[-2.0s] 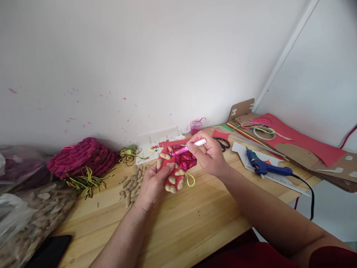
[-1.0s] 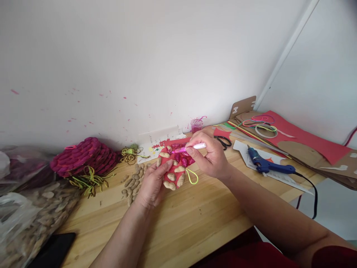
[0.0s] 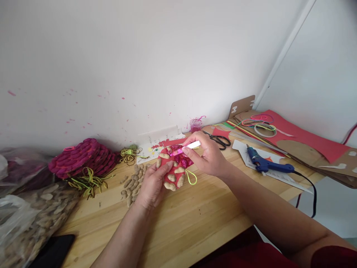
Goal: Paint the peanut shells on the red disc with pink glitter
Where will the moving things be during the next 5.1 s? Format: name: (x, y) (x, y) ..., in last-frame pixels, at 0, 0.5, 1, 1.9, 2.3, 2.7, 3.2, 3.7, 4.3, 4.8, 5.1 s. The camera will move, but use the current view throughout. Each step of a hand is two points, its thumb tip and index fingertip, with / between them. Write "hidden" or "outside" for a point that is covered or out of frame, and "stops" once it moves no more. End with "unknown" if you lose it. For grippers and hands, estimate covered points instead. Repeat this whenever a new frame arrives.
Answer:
red disc with peanut shells and yellow loop: (175, 167) (176, 168) (177, 168) (183, 172) (183, 172) (184, 173) (184, 174) (184, 174) (181, 172) stops
white-handled pink glitter brush: (186, 148) (187, 147) (192, 143) (196, 142) (194, 144) (197, 141) (195, 142) (197, 141) (197, 141) (194, 144) (194, 144)
left hand: (177, 162)/(173, 162) (177, 163)/(173, 162) (178, 163)/(174, 163) (181, 168)/(176, 167) (181, 168)/(175, 168) (182, 169)/(177, 169) (181, 169)/(177, 168) (182, 169)/(178, 170) (182, 168)/(179, 173) stops
right hand: (184, 148)/(186, 148) (187, 148)/(188, 147) (187, 144)/(191, 143) (191, 139)/(195, 141) (190, 141)/(194, 141) (192, 139)/(196, 139) (192, 139)/(196, 140) (192, 138)/(197, 139) (192, 140)/(195, 141) (187, 145)/(192, 145) (188, 144)/(192, 145)

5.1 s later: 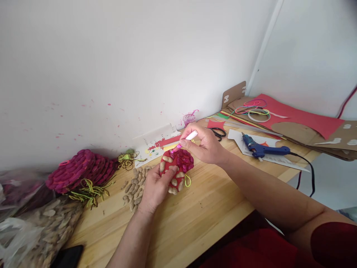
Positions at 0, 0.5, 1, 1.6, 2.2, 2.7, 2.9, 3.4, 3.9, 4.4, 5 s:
left hand: (177, 166)/(175, 172) (177, 166)/(174, 172) (176, 165)/(173, 172) (177, 166)/(174, 172) (177, 165)/(174, 173) (175, 165)/(175, 166) (175, 164)/(172, 165) (166, 157)/(165, 158) (165, 157)/(164, 162) stops
right hand: (179, 142)/(183, 143) (179, 143)/(184, 143) (179, 142)/(184, 143) (182, 137)/(187, 139) (183, 136)/(187, 137) (183, 133)/(189, 134) (182, 134)/(189, 134) (181, 136)/(189, 136) (181, 140)/(186, 140) (179, 141)/(185, 142) (178, 142)/(184, 143)

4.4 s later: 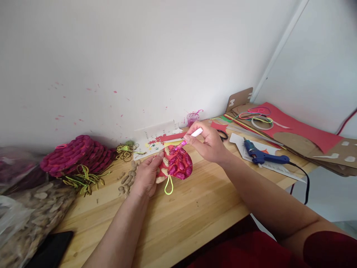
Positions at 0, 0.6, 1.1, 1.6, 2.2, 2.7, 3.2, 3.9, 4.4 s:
white-handled pink glitter brush: (190, 138) (188, 140) (186, 143) (187, 144) (184, 148) (184, 146) (185, 143) (192, 136) (193, 133)
right hand: (184, 138)/(190, 139) (183, 138)/(189, 140) (181, 142)/(187, 143) (182, 144)/(186, 145) (178, 149)/(182, 150) (179, 147)/(182, 147) (179, 144)/(183, 145) (188, 130)/(193, 133) (189, 128)/(195, 131)

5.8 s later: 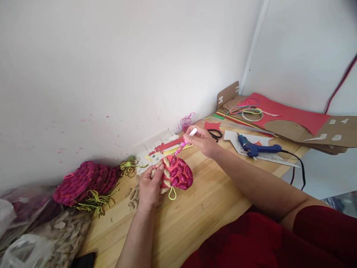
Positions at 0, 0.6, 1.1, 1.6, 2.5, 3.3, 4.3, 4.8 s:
red disc with peanut shells and yellow loop: (175, 173) (175, 173) (174, 172) (174, 173) (173, 174) (171, 172) (170, 169) (169, 169)
white-handled pink glitter brush: (185, 141) (184, 143) (186, 141) (196, 122) (188, 116) (190, 115) (181, 148) (181, 148)
right hand: (183, 136)/(188, 138) (182, 137)/(187, 138) (182, 136)/(188, 138) (193, 116)/(197, 119) (185, 117)/(188, 118) (186, 116)/(189, 117) (177, 147)/(181, 148) (177, 148)/(181, 149)

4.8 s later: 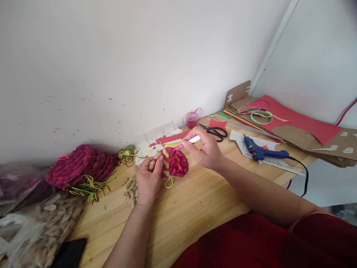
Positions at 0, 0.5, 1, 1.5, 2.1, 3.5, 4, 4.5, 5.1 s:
white-handled pink glitter brush: (188, 142) (186, 145) (190, 139) (191, 137) (190, 136) (183, 148) (186, 144) (185, 145) (182, 152)
left hand: (164, 157)/(161, 162) (164, 157)/(162, 161) (164, 156)/(161, 162) (163, 156)/(162, 162) (163, 156)/(162, 161) (169, 158)/(167, 161) (170, 158)/(170, 162) (173, 160)/(170, 161) (171, 160)/(168, 159)
right hand: (183, 142)/(188, 144) (181, 145)/(185, 147) (186, 137)/(190, 139) (186, 133)/(192, 136) (188, 132)/(192, 135) (179, 148)/(183, 148) (181, 145)/(185, 146) (181, 145)/(185, 147) (176, 155)/(181, 157)

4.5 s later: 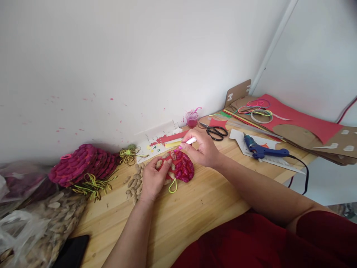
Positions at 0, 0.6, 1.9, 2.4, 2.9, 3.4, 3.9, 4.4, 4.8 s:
red disc with peanut shells and yellow loop: (176, 166) (176, 165) (175, 164) (173, 162) (173, 162) (173, 160) (172, 161) stops
white-handled pink glitter brush: (186, 144) (183, 151) (187, 139) (197, 104) (194, 110) (198, 106) (182, 137) (180, 142) (178, 145)
left hand: (174, 159)/(171, 160) (171, 158)/(169, 158) (169, 157)/(166, 157) (166, 157)/(164, 157) (167, 158)/(164, 158) (167, 157)/(164, 155) (167, 155)/(167, 157) (170, 158)/(168, 155) (169, 158)/(168, 154)
right hand: (182, 144)/(185, 145) (177, 153)/(182, 155) (185, 138)/(187, 140) (196, 100)/(198, 103) (190, 112)/(193, 114) (195, 105)/(198, 107) (177, 136)/(182, 137) (175, 143)/(179, 144) (173, 144)/(178, 146)

